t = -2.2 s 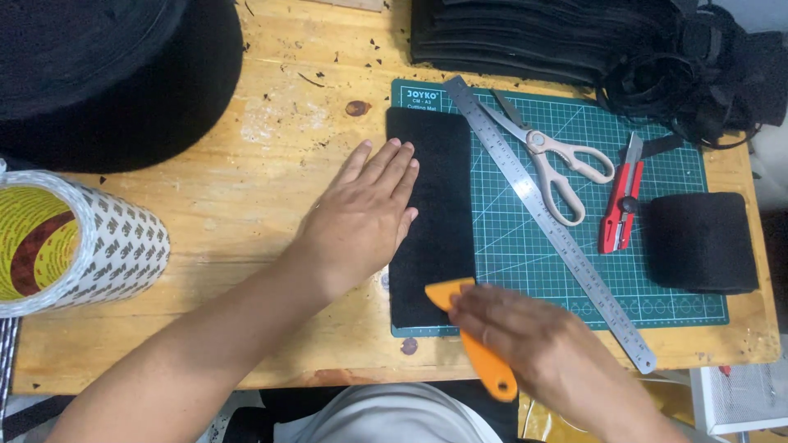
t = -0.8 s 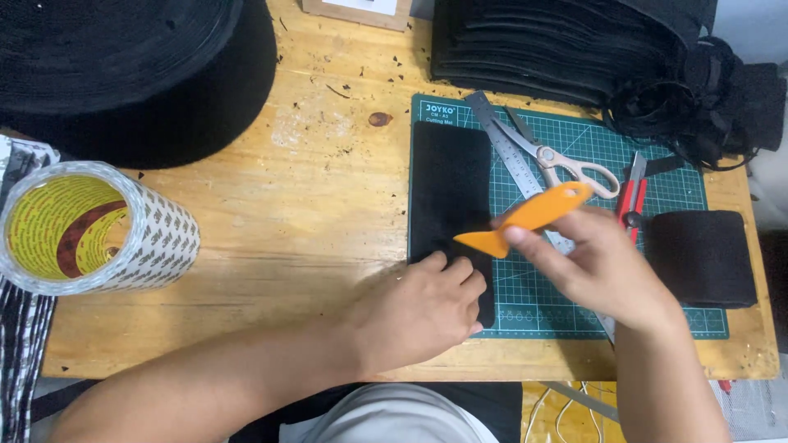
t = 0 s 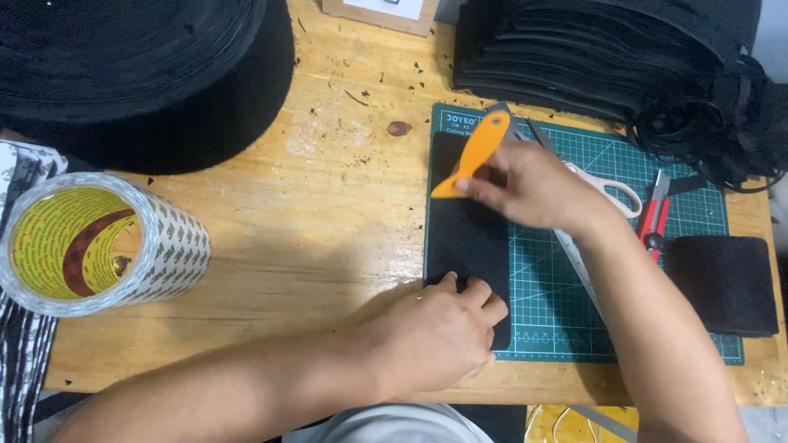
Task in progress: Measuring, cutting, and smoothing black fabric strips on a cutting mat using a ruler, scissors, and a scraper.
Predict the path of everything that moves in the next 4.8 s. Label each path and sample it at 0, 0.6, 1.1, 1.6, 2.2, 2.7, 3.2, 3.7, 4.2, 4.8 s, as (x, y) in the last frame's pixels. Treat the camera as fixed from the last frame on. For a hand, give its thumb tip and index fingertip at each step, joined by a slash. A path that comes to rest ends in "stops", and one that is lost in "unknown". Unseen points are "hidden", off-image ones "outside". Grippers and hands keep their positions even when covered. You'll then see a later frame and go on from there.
orange plastic scraper: (475, 155) (478, 90) (504, 223) (508, 106) (497, 200) (474, 110) (506, 107) (513, 108) (529, 176) (553, 190)
cut black fabric strip: (469, 240) (469, 237) (470, 237) (469, 236) (468, 235) (470, 234) (469, 235) (471, 236) (476, 250) (477, 290)
left hand: (480, 349)/(463, 338) (486, 355)/(463, 337) (486, 353)/(470, 331) (485, 358)/(468, 339) (487, 356)/(470, 333) (479, 347)/(466, 338) (481, 348)/(467, 334) (483, 355)/(467, 335) (505, 361)/(501, 315) (471, 302)/(499, 289)
right hand: (459, 190)/(453, 180) (455, 118)/(456, 111) (499, 260)/(482, 248) (491, 138)/(489, 127) (489, 244)/(467, 234) (460, 142)/(458, 129) (482, 160)/(470, 144) (493, 130)/(500, 118) (499, 211)/(493, 206) (514, 215)/(502, 212)

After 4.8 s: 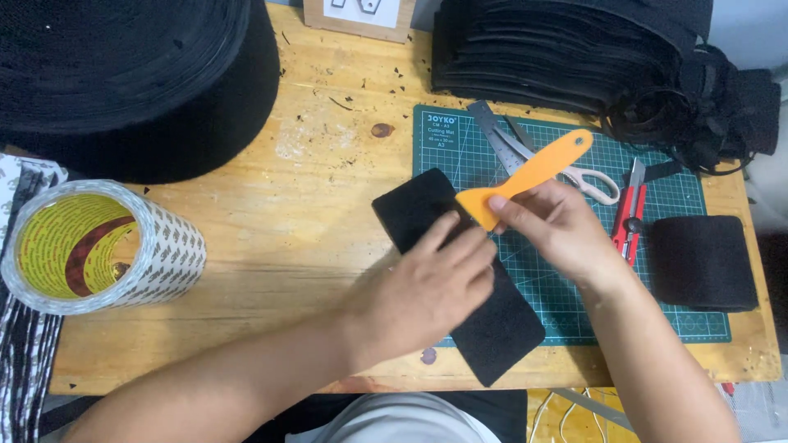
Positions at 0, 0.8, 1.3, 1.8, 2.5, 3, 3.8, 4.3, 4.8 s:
orange plastic scraper: (524, 178) (572, 168) (492, 209) (475, 118) (457, 109) (582, 162) (559, 185) stops
cut black fabric strip: (461, 278) (452, 254) (451, 257) (451, 251) (455, 248) stops
left hand: (455, 290)/(481, 276) (448, 274)/(434, 253) (467, 298)/(439, 276) (446, 287)/(443, 272) (468, 299)/(444, 276) (472, 286)/(442, 269) (453, 238)/(441, 187) (434, 176)/(405, 126) (436, 164)/(433, 122)
right hand: (491, 205)/(480, 203) (529, 189)/(523, 179) (477, 244)/(470, 236) (460, 149)/(464, 145) (443, 138)/(448, 129) (563, 201)/(570, 179) (480, 218)/(505, 174) (492, 200)/(494, 182) (487, 199)/(491, 179)

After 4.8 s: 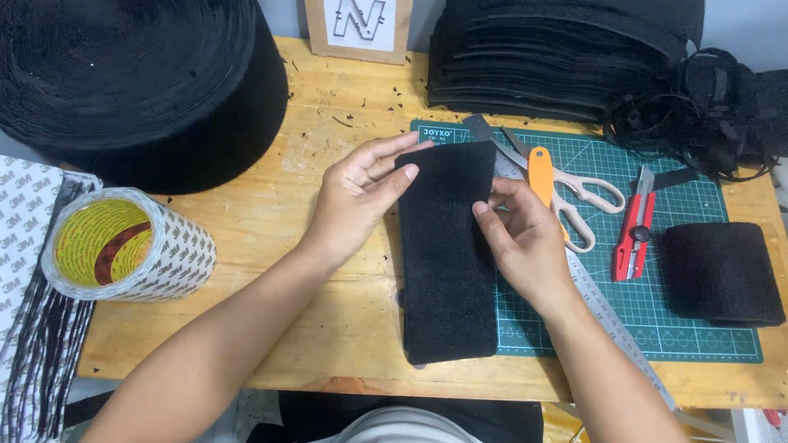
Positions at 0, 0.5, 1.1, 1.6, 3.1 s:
cut black fabric strip: (448, 251) (440, 238) (418, 192) (439, 156) (582, 10)
left hand: (420, 171)/(417, 132) (405, 157)/(408, 131) (362, 125)/(361, 98) (348, 122)/(335, 112) outside
right hand: (480, 206)/(484, 187) (445, 231)/(455, 196) (457, 255)/(455, 226) (521, 188)/(537, 165) outside

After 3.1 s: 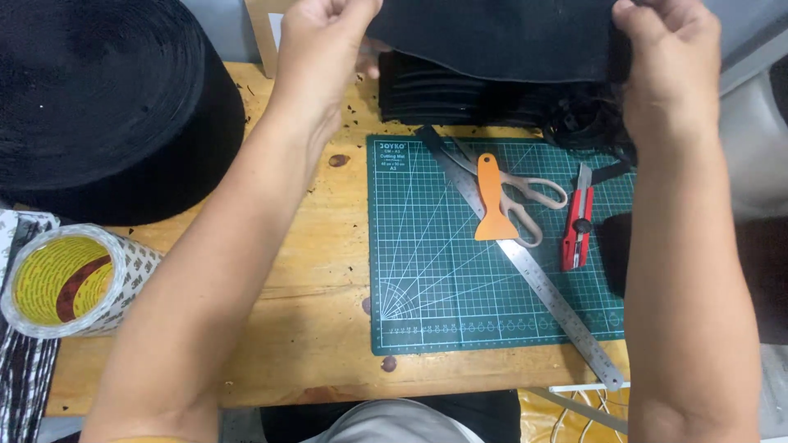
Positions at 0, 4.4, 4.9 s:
right hand: (617, 8)/outside (539, 69)/(567, 11) (558, 26)/outside

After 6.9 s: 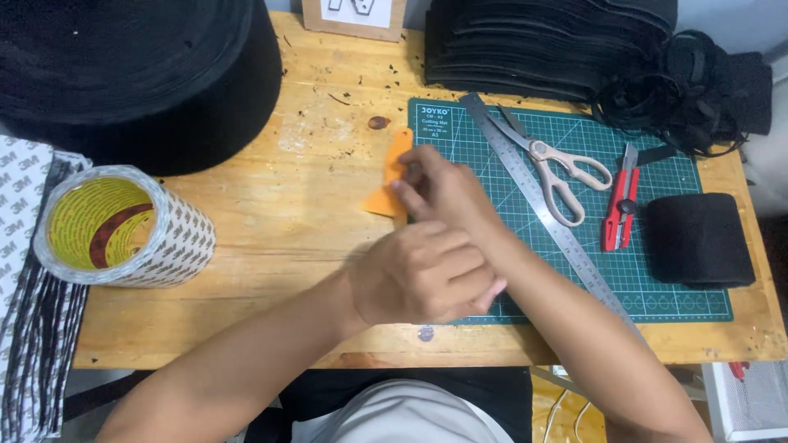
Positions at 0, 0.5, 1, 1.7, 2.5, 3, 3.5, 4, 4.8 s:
orange plastic scraper: (393, 175) (363, 156) stops
steel ruler: (552, 219) (552, 219) (552, 219) (553, 221) (543, 243) (539, 251) stops
red utility knife: (622, 199) (622, 199) (622, 199) (622, 199) (622, 199) (630, 202) (625, 177) stops
small black fabric roll: (698, 240) (698, 240) (698, 240) (698, 240) (698, 240) (698, 240) (698, 240) (693, 239) (681, 243)
left hand: (498, 285)/(476, 278) (430, 200)/(431, 180) (426, 194)/(405, 149) (462, 232)/(458, 193) (471, 252)/(471, 214) stops
right hand: (394, 188)/(397, 163) (512, 193)/(522, 159) (575, 278)/(607, 239) (562, 324)/(581, 287) (542, 315)/(551, 293) (602, 246)/(629, 220) (603, 215)/(615, 187) (650, 277)/(707, 226) (696, 263)/(762, 234)

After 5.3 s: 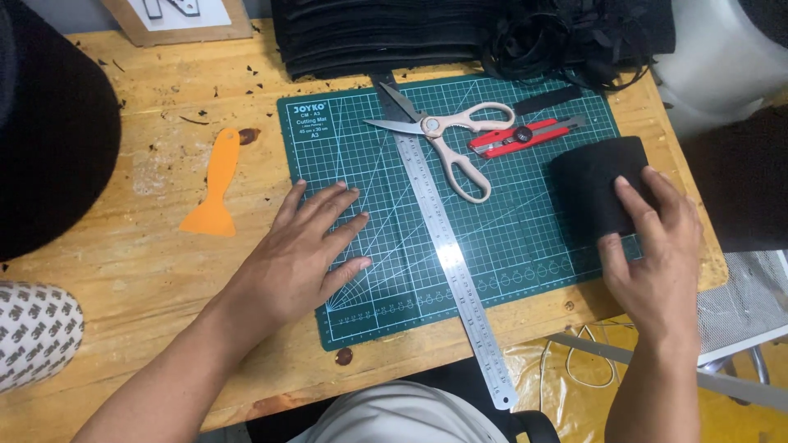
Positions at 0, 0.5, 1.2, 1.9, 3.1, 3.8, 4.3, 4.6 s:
small black fabric roll: (602, 188) (605, 187) (599, 189) (592, 195) (595, 202) (592, 202) (579, 216) (570, 215)
left hand: (368, 265)/(368, 217) (366, 265)/(367, 217) (380, 270)/(384, 231) (439, 330)/(482, 297) (465, 328)/(487, 326) (469, 352)/(491, 334) (476, 353)/(491, 341) (468, 345)/(465, 347)
right hand: (612, 232)/(618, 183) (635, 207)/(642, 176) (548, 273)/(559, 252) (572, 273)/(582, 224) (539, 278)/(551, 260) (500, 283)/(493, 242) (486, 297)/(467, 253) (469, 296)/(473, 251)

